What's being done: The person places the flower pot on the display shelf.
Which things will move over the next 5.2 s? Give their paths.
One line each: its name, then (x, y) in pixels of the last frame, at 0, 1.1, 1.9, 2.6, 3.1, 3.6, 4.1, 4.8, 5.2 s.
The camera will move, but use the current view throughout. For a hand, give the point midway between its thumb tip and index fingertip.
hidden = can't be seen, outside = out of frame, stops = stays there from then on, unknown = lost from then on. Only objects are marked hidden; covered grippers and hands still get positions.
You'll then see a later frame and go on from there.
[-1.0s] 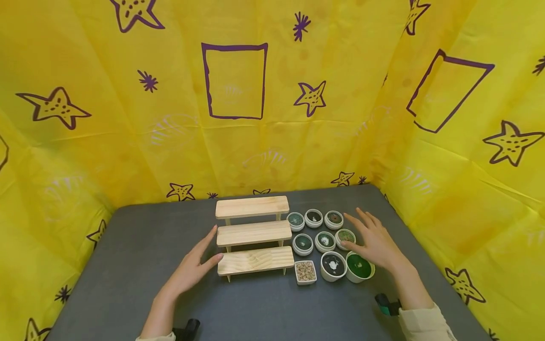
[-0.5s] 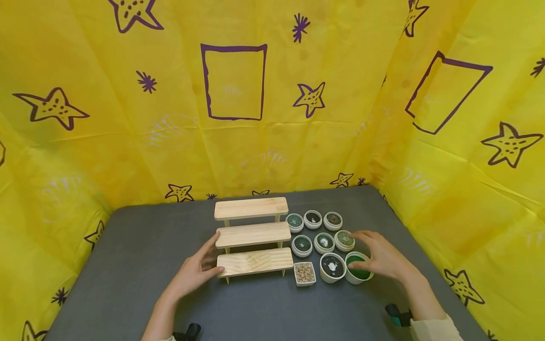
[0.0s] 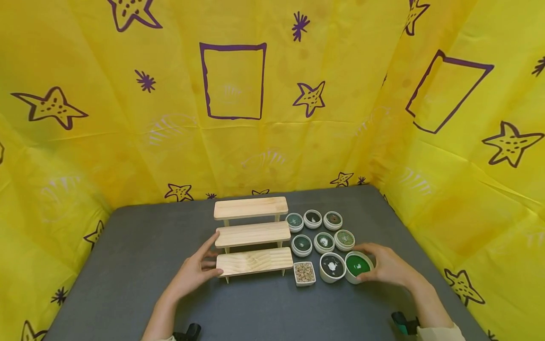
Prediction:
large round white pot with green filling: (359, 267) (361, 263) (342, 233) (306, 212) (289, 210) (260, 204) (237, 200) (228, 196) (226, 196)
right hand: (352, 267) (356, 264) (336, 234) (298, 213) (280, 211) (252, 204) (228, 199) (218, 194) (216, 195)

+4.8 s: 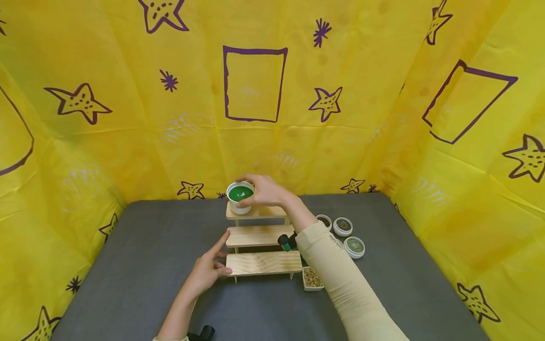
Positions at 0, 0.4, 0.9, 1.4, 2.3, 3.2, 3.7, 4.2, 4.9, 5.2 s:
right hand: (232, 194) (229, 195) (229, 195) (239, 190) (268, 189) (306, 213) (328, 224) (344, 250) (351, 264) (349, 268)

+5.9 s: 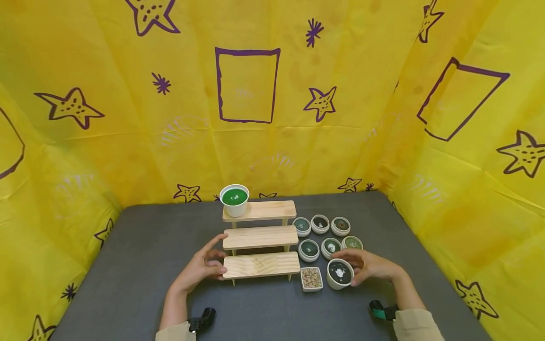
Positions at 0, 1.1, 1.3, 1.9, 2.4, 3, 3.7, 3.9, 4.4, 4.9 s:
large round white pot with black filling: (340, 274) (339, 272) (339, 272) (340, 266) (336, 255) (319, 240) (302, 230) (296, 227) (286, 219) (276, 210)
right hand: (340, 271) (339, 272) (338, 272) (339, 265) (334, 255) (318, 240) (299, 231) (295, 228) (283, 218) (274, 210)

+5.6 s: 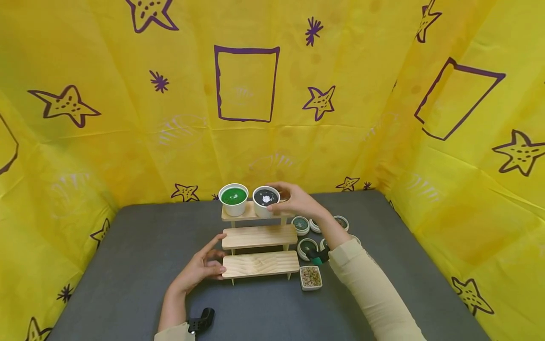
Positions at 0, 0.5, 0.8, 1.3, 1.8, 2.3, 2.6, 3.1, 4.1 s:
right hand: (263, 198) (263, 194) (262, 193) (260, 192) (260, 192) (267, 189) (276, 191) (296, 200) (313, 238)

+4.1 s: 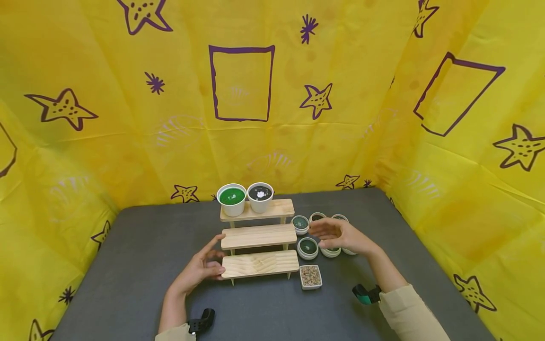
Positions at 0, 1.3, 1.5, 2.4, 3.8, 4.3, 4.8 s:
square white pot with pebbles: (310, 277) (310, 277) (310, 277) (310, 277) (316, 272) (316, 260) (316, 240)
right hand: (312, 237) (313, 274) (311, 277) (309, 281) (314, 276) (314, 263) (313, 242)

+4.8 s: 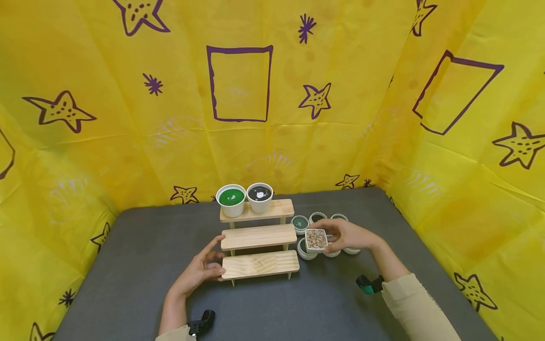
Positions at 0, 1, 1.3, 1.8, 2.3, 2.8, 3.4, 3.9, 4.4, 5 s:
square white pot with pebbles: (316, 240) (300, 206) (295, 203) (289, 201) (286, 199) stops
right hand: (313, 242) (297, 207) (292, 203) (287, 200) (284, 196) (283, 195) (290, 193) (310, 200) (338, 210) (355, 223)

